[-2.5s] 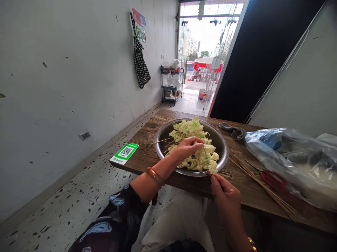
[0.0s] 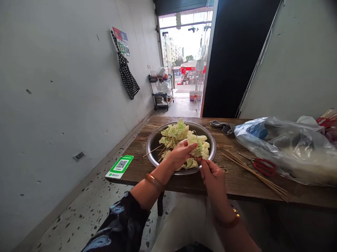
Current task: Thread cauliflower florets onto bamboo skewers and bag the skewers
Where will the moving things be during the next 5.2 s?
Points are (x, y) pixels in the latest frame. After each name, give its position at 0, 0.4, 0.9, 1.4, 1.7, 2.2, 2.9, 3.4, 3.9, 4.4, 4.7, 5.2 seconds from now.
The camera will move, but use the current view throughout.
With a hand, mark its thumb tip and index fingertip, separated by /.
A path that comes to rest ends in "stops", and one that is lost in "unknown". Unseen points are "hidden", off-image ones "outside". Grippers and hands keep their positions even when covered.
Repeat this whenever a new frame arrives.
bamboo skewer loaded with cauliflower: (198, 146) (200, 145) (201, 143) (198, 144) (198, 146) (198, 150) (198, 150) (197, 154) (199, 156) (198, 154) (214, 144) (201, 134)
left hand: (199, 143)/(199, 144) (209, 147)/(201, 141) (207, 144)/(197, 140) (202, 146)/(194, 142) (204, 147)/(194, 142) (202, 145)/(191, 138) (202, 147)/(193, 140) (200, 143)/(192, 140) (202, 145)/(193, 143) (201, 145)/(192, 143) (191, 137)/(189, 138) (186, 151)/(188, 153)
right hand: (202, 160)/(198, 167) (203, 158)/(198, 163) (204, 158)/(197, 164) (200, 158)/(197, 169) (200, 159)/(197, 170) (200, 163)/(196, 173) (201, 163)/(194, 171) (198, 170)/(192, 175) unknown

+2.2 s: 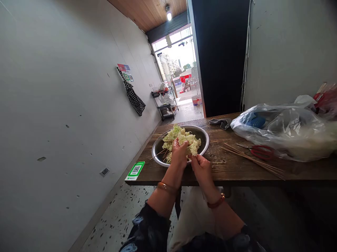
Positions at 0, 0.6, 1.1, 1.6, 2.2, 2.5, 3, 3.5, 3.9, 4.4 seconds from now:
bamboo skewer loaded with cauliflower: (190, 145) (190, 145) (190, 148) (191, 149) (190, 148) (203, 138) (193, 132) (197, 133) stops
left hand: (191, 140)/(183, 136) (191, 142)/(185, 138) (189, 139)/(185, 138) (190, 140)/(186, 141) (189, 140)/(185, 141) (182, 135)/(183, 137) (186, 150)/(188, 151) (186, 156)/(189, 156) (190, 157)/(192, 157) (188, 148)/(187, 147)

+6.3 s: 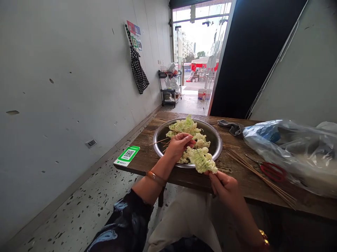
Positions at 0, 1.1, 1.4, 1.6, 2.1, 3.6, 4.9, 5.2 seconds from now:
bamboo skewer loaded with cauliflower: (202, 160) (206, 161) (207, 162) (207, 162) (207, 162) (207, 162) (197, 152) (197, 152)
left hand: (194, 136)/(192, 139) (198, 142)/(198, 144) (198, 143)/(196, 144) (198, 143)/(196, 144) (198, 143)/(197, 144) (200, 145)/(199, 148) (195, 138)/(193, 143) (196, 139)/(192, 144)
right hand: (209, 174)/(212, 188) (212, 174)/(212, 186) (212, 175)/(213, 187) (212, 175)/(213, 187) (212, 176)/(213, 187) (213, 175)/(208, 177) (200, 168)/(196, 170) (200, 168)/(198, 177)

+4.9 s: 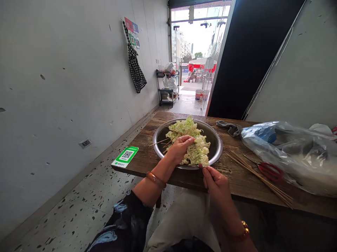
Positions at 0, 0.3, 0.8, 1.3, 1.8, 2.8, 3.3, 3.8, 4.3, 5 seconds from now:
bamboo skewer loaded with cauliflower: (197, 153) (198, 153) (198, 152) (199, 144) (210, 142) (196, 130) (208, 132) stops
bundle of bamboo skewers: (259, 176) (259, 176) (259, 176) (259, 176) (259, 176) (259, 176) (259, 176) (257, 168) (263, 173) (243, 158)
left hand: (197, 139)/(195, 143) (199, 140)/(194, 144) (199, 139)/(196, 143) (204, 144)/(201, 134) (198, 135)/(191, 130) (179, 145)/(174, 135) (172, 143)/(168, 134) (176, 141)/(170, 130) (176, 140)/(172, 129) (178, 140)/(174, 130)
right hand: (203, 169)/(198, 170) (202, 168)/(200, 178) (201, 166)/(198, 172) (203, 159)/(200, 167) (215, 157)/(209, 155) (195, 129)/(195, 133) (213, 139)/(209, 140) (242, 159)/(240, 154) (245, 160)/(246, 157) (235, 157)/(234, 158)

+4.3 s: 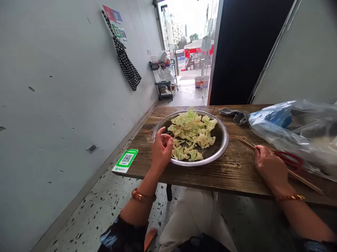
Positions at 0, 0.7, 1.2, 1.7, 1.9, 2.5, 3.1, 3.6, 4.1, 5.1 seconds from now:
bundle of bamboo skewers: (276, 164) (252, 153) (235, 174) (234, 178) (235, 173) (273, 171) (277, 168) stops
single bamboo skewer: hidden hidden hidden (214, 181) (207, 181) (187, 160) (200, 146) (205, 147) (206, 150) (206, 150)
left hand: (172, 140)/(166, 128) (174, 140)/(169, 128) (210, 169)/(212, 171) (208, 178)/(206, 187) (190, 170)/(190, 177) (156, 153)/(157, 154) (188, 134)/(189, 134) (179, 143)/(180, 145) (185, 144)/(185, 148) (188, 150)/(192, 150)
right hand: (254, 151)/(255, 147) (242, 153)/(242, 153) (227, 178)/(227, 177) (226, 185)/(225, 185) (229, 183)/(227, 182) (253, 153)/(250, 144) (203, 149)/(197, 147) (206, 149)/(203, 151) stops

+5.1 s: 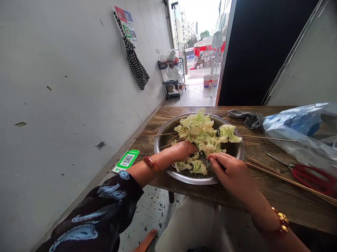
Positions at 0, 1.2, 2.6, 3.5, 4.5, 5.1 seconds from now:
single bamboo skewer: (210, 158) (214, 156) (213, 155) (202, 163) (203, 161) (206, 162)
pale cauliflower floret: hidden (196, 153) (198, 144) (191, 147) (192, 147) (194, 150)
left hand: (190, 154)/(195, 155) (193, 153)/(194, 146) (192, 148)/(193, 150) (186, 147)/(186, 149) (187, 149)/(188, 152) (191, 152)/(192, 154)
right hand: (212, 159)/(207, 161) (215, 156)/(209, 158) (218, 167)/(211, 153) (208, 177)/(200, 161) (210, 176)/(200, 160) (213, 175)/(205, 162)

